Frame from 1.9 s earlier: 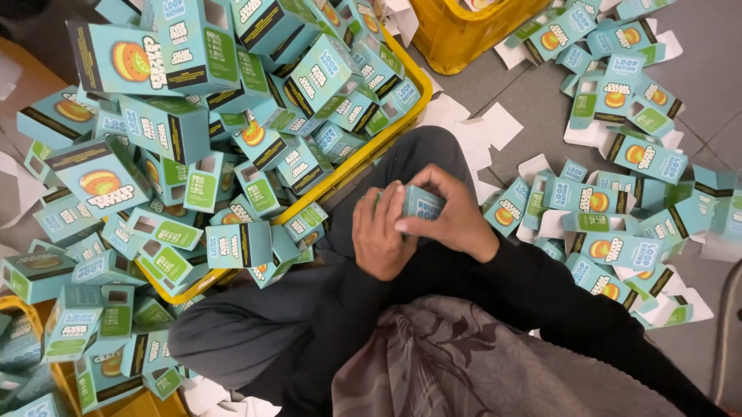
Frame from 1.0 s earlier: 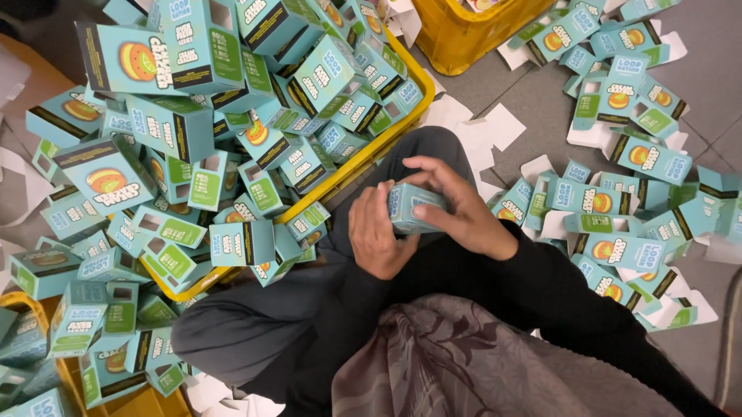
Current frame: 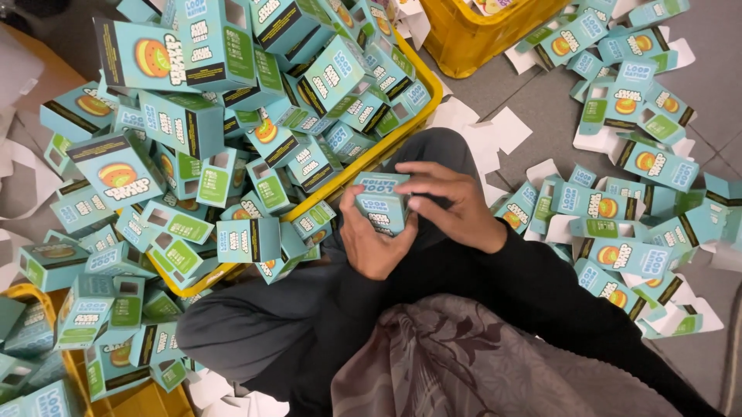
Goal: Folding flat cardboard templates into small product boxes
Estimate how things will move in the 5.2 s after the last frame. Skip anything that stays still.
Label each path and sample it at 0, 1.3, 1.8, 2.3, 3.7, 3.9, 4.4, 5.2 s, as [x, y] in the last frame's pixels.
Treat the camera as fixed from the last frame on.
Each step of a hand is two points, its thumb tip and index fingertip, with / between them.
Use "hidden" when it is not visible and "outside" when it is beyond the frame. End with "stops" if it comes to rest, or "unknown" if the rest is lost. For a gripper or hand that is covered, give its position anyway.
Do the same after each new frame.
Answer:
teal cream cracker box: [595, 205] [595, 205] [578, 210] [568, 150] [399, 208] [411, 188] [407, 217] [401, 212]
left hand: [413, 213]/[357, 184] [348, 297]/[344, 307] [313, 297]/[321, 289] [369, 274]/[316, 197] [352, 198]/[372, 169] [419, 231]/[362, 166] [430, 237]/[391, 184] [426, 239]/[369, 179]
right hand: [409, 202]/[395, 190] [534, 191]/[542, 172] [585, 216]/[589, 196] [571, 148]/[582, 135] [419, 208]/[413, 176] [415, 221]/[429, 159] [416, 215]/[417, 191] [410, 187]/[403, 174]

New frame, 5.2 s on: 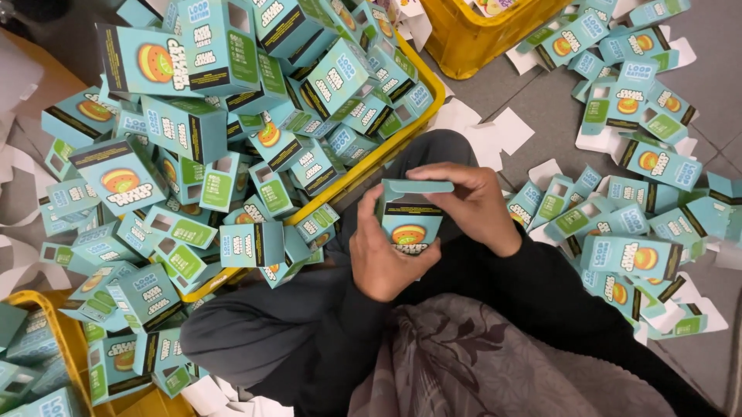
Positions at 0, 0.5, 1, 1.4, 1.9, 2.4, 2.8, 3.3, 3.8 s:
teal cream cracker box: [412, 218] [410, 218] [405, 217] [408, 217] [425, 212] [465, 206] [455, 211] [458, 205] [449, 206]
white cardboard insert: hidden hidden hidden hidden hidden [484, 120] [484, 120] [461, 119] [487, 148]
left hand: [435, 244]/[379, 184] [436, 242]/[365, 182] [436, 237]/[357, 177] [438, 234]/[388, 185] [442, 228]/[407, 200] [431, 259]/[403, 174] [475, 221]/[451, 193] [480, 205]/[458, 194] [481, 219]/[446, 197]
right hand: [421, 193]/[413, 179] [418, 194]/[413, 182] [431, 199]/[404, 182] [418, 216]/[405, 192] [414, 199]/[427, 205] [465, 171]/[449, 161] [482, 138]/[480, 128] [457, 129]/[466, 126] [480, 179]/[468, 165]

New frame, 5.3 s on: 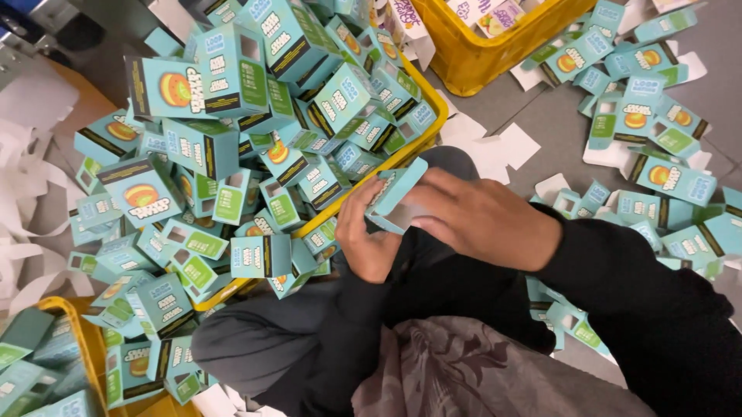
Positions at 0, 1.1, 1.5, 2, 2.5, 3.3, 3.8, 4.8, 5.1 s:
teal cream cracker box: [394, 198] [396, 213] [408, 242] [415, 237] [422, 240] [411, 242] [414, 242] [422, 242] [427, 243]
left hand: [403, 201]/[382, 182] [419, 251]/[343, 200] [424, 274]/[392, 236] [448, 257]/[383, 212] [459, 257]/[385, 217] [447, 258]/[365, 214] [451, 261]/[368, 207] [456, 256]/[409, 230] [457, 251]/[397, 222]
right hand: [417, 220]/[404, 197] [427, 246]/[430, 185] [425, 265]/[423, 242] [428, 243]/[434, 185] [432, 218]/[432, 209] [455, 226]/[423, 218] [455, 244]/[434, 225] [444, 240]/[434, 234] [442, 245]/[426, 229]

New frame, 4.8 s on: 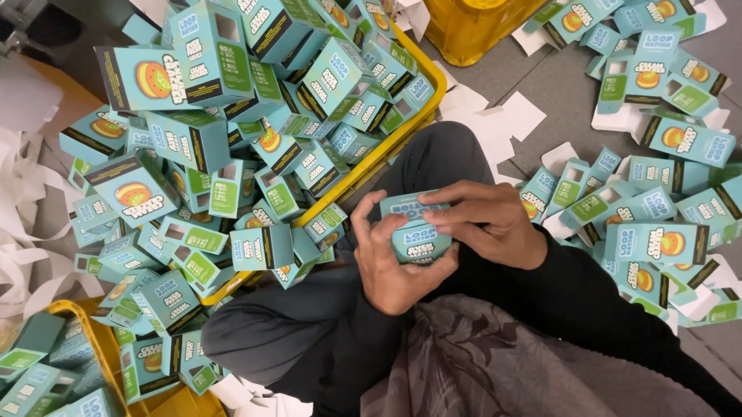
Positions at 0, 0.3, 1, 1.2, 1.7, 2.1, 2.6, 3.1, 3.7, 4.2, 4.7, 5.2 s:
teal cream cracker box: [416, 227] [423, 227] [434, 215] [436, 215] [438, 213] [429, 210] [441, 217] [443, 215] [437, 215] [417, 232] [153, 291] hidden
left hand: [453, 239]/[402, 216] [453, 234]/[388, 209] [450, 239]/[392, 187] [448, 238]/[400, 187] [443, 234]/[406, 193] [437, 240]/[377, 183] [444, 247]/[396, 178] [448, 246]/[391, 177] [452, 242]/[402, 192] [406, 227]/[376, 215] [173, 305]/[150, 315] [368, 316]/[356, 307]
right hand: [439, 224]/[428, 219] [437, 229]/[419, 214] [434, 213]/[430, 195] [434, 209]/[426, 195] [436, 210]/[426, 178] [436, 201]/[419, 179] [449, 209]/[424, 191] [443, 227]/[425, 193] [447, 220]/[446, 199] [438, 212]/[450, 191] [565, 106]/[595, 76] [484, 152]/[490, 111]

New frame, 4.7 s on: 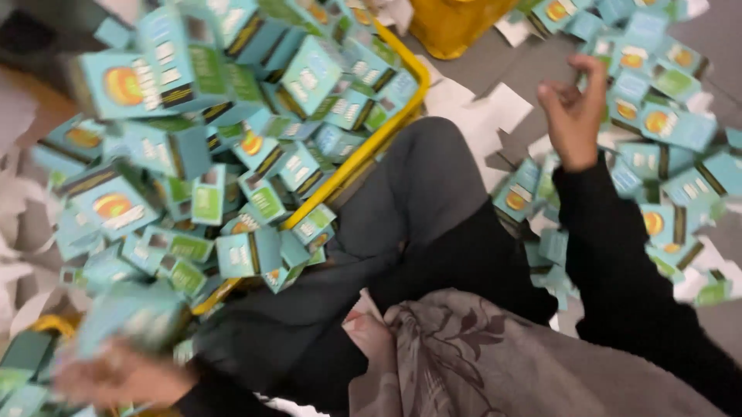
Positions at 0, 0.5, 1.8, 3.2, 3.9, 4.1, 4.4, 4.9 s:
teal cream cracker box: [130, 319] hidden hidden [85, 393] stops
teal cream cracker box: [620, 104] [620, 104] [620, 104] [386, 179] [382, 176] [383, 175] [369, 189] [386, 197]
left hand: [158, 327]/[135, 340] [364, 318]/[351, 310] [382, 251]/[374, 240] [352, 186]/[401, 159] [389, 169]/[367, 170] [381, 173]/[366, 165] [348, 182]/[346, 163] [375, 245]/[305, 181]
right hand: [537, 97]/[564, 65] [466, 146]/[468, 104] [523, 107]/[541, 92] [422, 191]/[423, 153] [420, 188]/[418, 162] [417, 186]/[419, 166] [428, 181]/[412, 149] [390, 217]/[391, 167]

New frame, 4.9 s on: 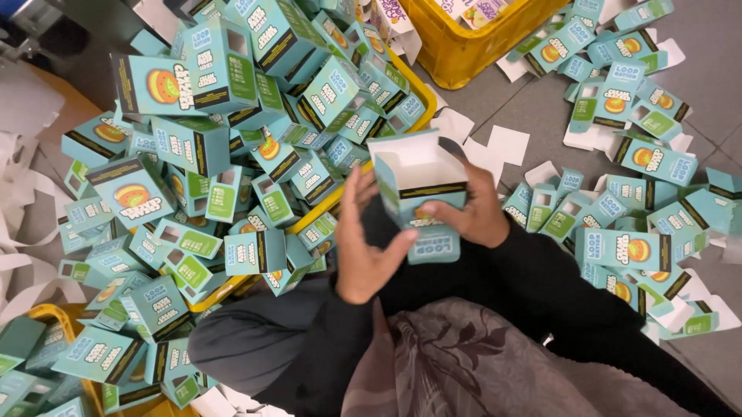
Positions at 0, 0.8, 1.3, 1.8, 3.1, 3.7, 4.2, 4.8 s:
teal cream cracker box: [422, 191] [402, 239] [410, 238] [404, 240] [392, 226] [389, 217] [377, 214] [382, 212]
left hand: [412, 230]/[351, 166] [394, 232]/[366, 189] [441, 262]/[357, 196] [439, 266]/[345, 200] [373, 249]/[371, 170] [423, 227]/[360, 177] [362, 192]/[390, 198] [369, 200]/[409, 199]
right hand: [422, 211]/[428, 166] [416, 215]/[438, 176] [421, 204]/[418, 196] [420, 205]/[412, 203] [392, 162]/[360, 173] [399, 172]/[377, 160] [487, 155]/[493, 133] [467, 197]/[463, 165]

